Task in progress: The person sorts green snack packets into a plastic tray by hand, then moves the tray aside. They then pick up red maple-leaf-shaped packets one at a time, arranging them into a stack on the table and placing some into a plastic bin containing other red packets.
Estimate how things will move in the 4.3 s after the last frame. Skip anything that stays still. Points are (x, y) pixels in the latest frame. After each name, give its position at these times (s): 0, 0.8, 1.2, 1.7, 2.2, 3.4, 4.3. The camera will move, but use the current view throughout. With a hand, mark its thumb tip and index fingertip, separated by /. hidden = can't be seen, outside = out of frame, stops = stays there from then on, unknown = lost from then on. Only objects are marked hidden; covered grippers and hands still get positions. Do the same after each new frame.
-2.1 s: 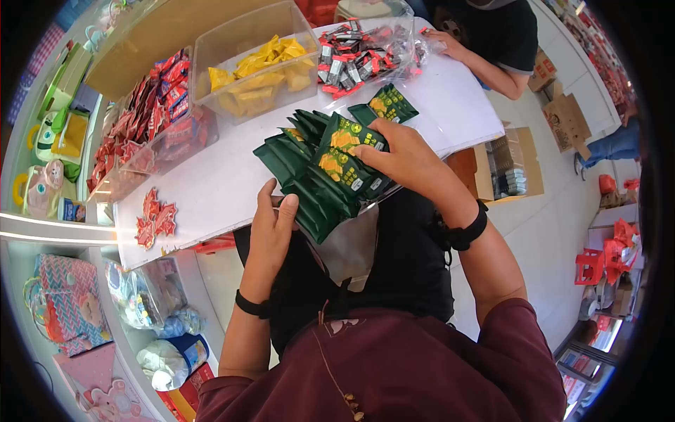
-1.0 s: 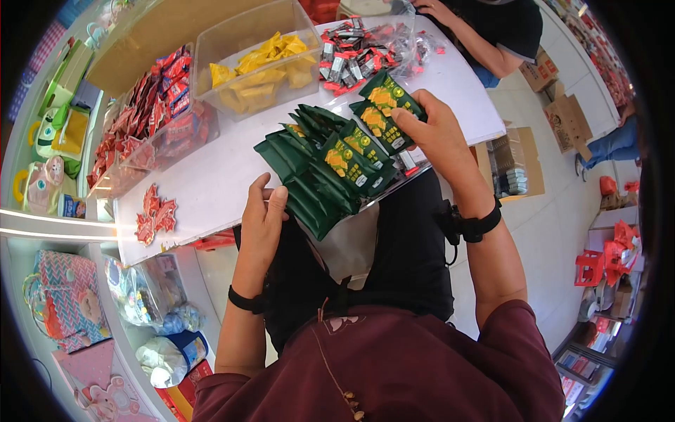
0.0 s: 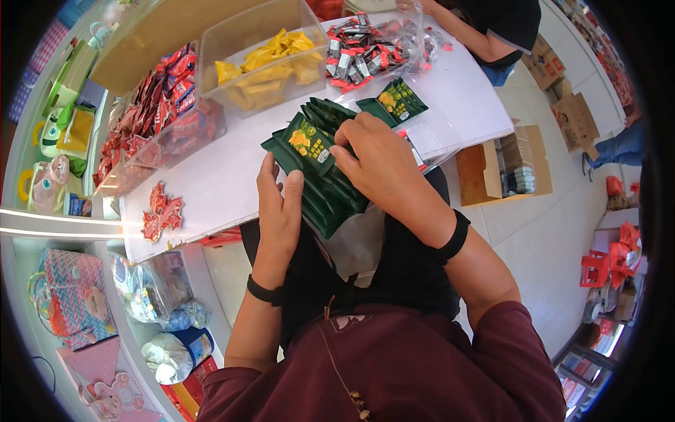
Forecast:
small bunch of green snack packets: (394, 104) (392, 103) (391, 104) (388, 108) (383, 109) (377, 103) (334, 181)
left hand: (295, 173)/(271, 155) (295, 175)/(279, 157) (295, 177)/(280, 158) (287, 178)/(279, 163) (283, 184)/(274, 170) (289, 192)/(274, 175) (343, 204)/(295, 155)
right hand: (336, 151)/(348, 145) (409, 100)/(421, 90) (399, 111)/(413, 101) (391, 99)/(403, 88) (380, 117)/(390, 107) (377, 110)/(386, 98) (350, 187)/(361, 130)

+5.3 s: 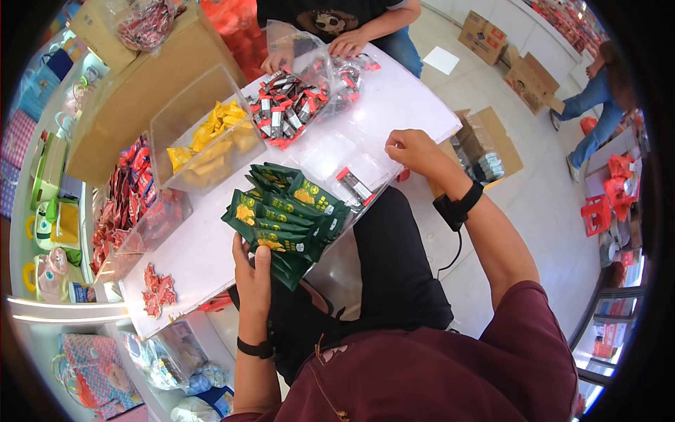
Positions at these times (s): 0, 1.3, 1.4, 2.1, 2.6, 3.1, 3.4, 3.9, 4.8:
clear plastic tray of green packets: (316, 200) (316, 200) (316, 200) (316, 200) (316, 200) (316, 200) (316, 200) (316, 200) (324, 184)
left hand: (263, 246)/(240, 231) (267, 227)/(246, 214) (267, 226)/(244, 213) (266, 224)/(244, 211) (265, 225)/(246, 213) (267, 225)/(245, 211) (268, 224)/(250, 212) (273, 225)/(253, 210) (274, 226)/(257, 211)
right hand: (390, 150)/(391, 150) (387, 148)/(380, 141) (386, 145)/(380, 138) (386, 149)/(374, 135) (385, 146)/(375, 135) (384, 139)/(379, 115) (395, 143)/(395, 133) (388, 131)/(391, 133) (333, 152)/(342, 136)

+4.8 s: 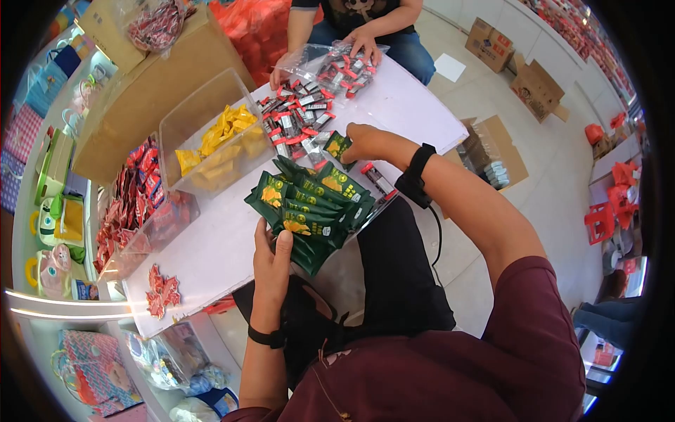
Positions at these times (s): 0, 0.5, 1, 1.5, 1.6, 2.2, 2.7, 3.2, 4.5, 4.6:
clear plastic tray of green packets: (332, 191) (344, 187) (351, 185) (349, 185) (349, 185) (354, 182) (354, 183) (349, 183) (375, 157) (378, 157)
green snack packet: (340, 149) (381, 132) (390, 131) (360, 142) (350, 149) hidden hidden hidden hidden hidden
black and red snack stick: (379, 180) (379, 180) (379, 180) (379, 180) (379, 180) (379, 180) (392, 156) (322, 107) (345, 110) (345, 110)
left hand: (284, 232)/(267, 216) (308, 232)/(299, 223) (315, 230)/(308, 220) (297, 238)/(266, 219) (288, 218)/(254, 189) (348, 169)/(332, 147) (346, 169)/(331, 149) (346, 169)/(329, 150) (371, 140)/(345, 133) (371, 141)/(346, 132)
right hand: (343, 159)/(351, 143) (390, 137)/(386, 131) (384, 135)/(381, 123) (355, 137)/(352, 123) (349, 141)/(346, 127) (383, 137)/(384, 138) (396, 161)/(400, 156) (326, 98)/(328, 100) (421, 126)/(419, 115) (414, 132)/(407, 125)

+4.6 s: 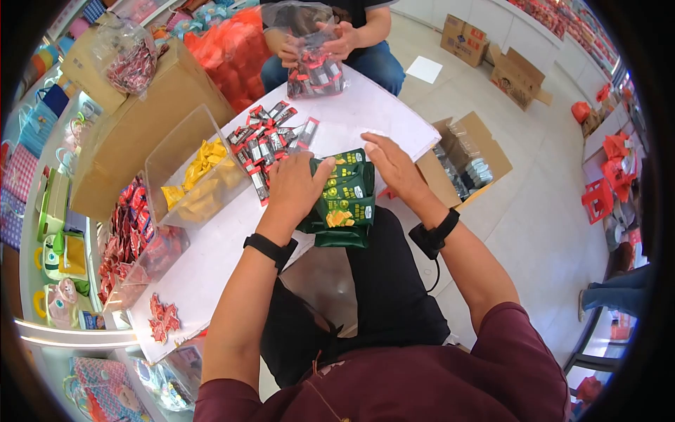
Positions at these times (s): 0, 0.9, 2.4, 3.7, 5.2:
clear plastic tray of green packets: (342, 176) (335, 177) (365, 155) (350, 154) (346, 152)
left hand: (330, 162)/(309, 155) (301, 164)/(288, 150) (357, 180)/(310, 150) (335, 195)/(296, 173) (266, 235)/(238, 219)
right hand: (372, 147)/(367, 141) (385, 151)/(383, 141) (422, 177)/(425, 169) (381, 128)/(372, 116) (385, 122)/(384, 118)

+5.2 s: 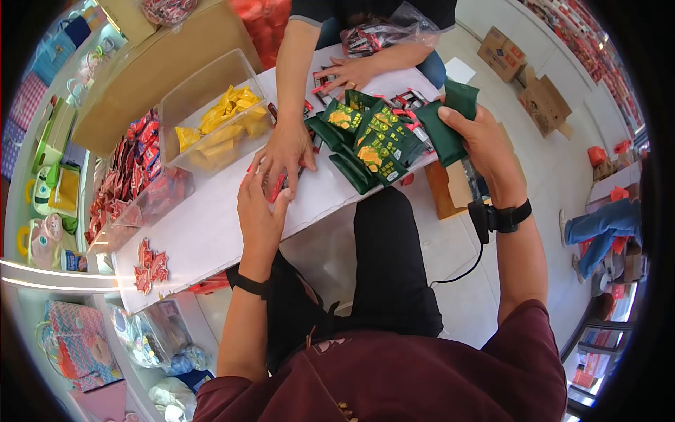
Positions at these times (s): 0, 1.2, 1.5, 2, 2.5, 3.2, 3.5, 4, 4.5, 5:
clear plastic tray of green packets: (384, 134) (384, 134) (384, 134) (384, 134) (384, 134) (384, 134) (384, 134) (384, 134) (381, 128) (356, 124)
pair of green snack packets: (448, 122) (394, 127) (385, 130) (385, 143) (389, 144) (389, 144) (389, 144) (389, 144) (388, 141) (377, 134)
left hand: (287, 194)/(260, 172) (390, 173)/(360, 128) (391, 174)/(361, 127) (392, 171)/(375, 116) (395, 169)/(383, 113) (395, 170)/(381, 114) (395, 170)/(381, 115) (394, 168)/(381, 117) (393, 164)/(379, 115) (385, 159)/(365, 113)
right hand: (442, 108)/(437, 104) (386, 113)/(392, 100) (385, 124)/(386, 107) (391, 129)/(387, 110) (397, 125)/(389, 116) (399, 124)/(391, 116) (401, 125)/(392, 118) (415, 123)/(407, 114) (406, 135)/(405, 117) (395, 127)/(398, 109)

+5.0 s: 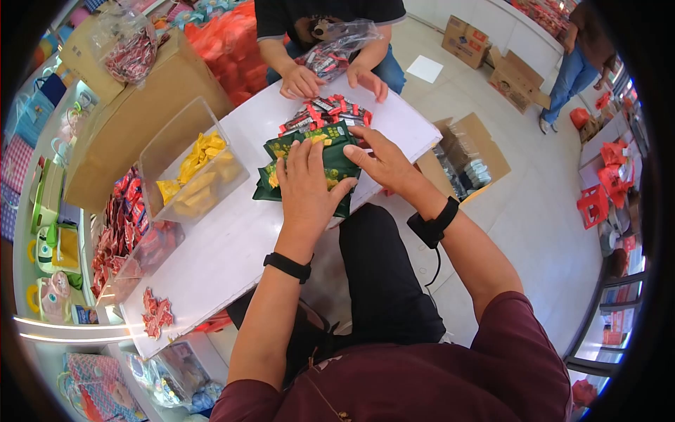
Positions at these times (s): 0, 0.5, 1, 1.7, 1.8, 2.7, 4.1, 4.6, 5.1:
clear plastic tray of green packets: (320, 151) (308, 136) (295, 121) (275, 120) (275, 117) (289, 120) (286, 122) stops
pair of green snack packets: (337, 159) (325, 152) hidden hidden hidden hidden hidden hidden hidden
green snack packet: hidden hidden (330, 186) (284, 124) (261, 118) hidden hidden hidden hidden
left hand: (348, 182)/(318, 143) (337, 188)/(306, 141) (298, 162)/(280, 134) (267, 165)/(256, 144) (258, 165)/(248, 146) (233, 123)/(232, 103) (243, 128)/(235, 116) (273, 225)/(258, 200) (272, 270)/(246, 239)
right hand: (349, 150)/(353, 130) (355, 143)/(363, 121) (326, 178)/(343, 154) (291, 130)/(299, 132) (271, 124)/(277, 124) (440, 170)/(448, 158) (460, 195)/(467, 185) (445, 178)/(442, 170) (442, 179)/(454, 165)

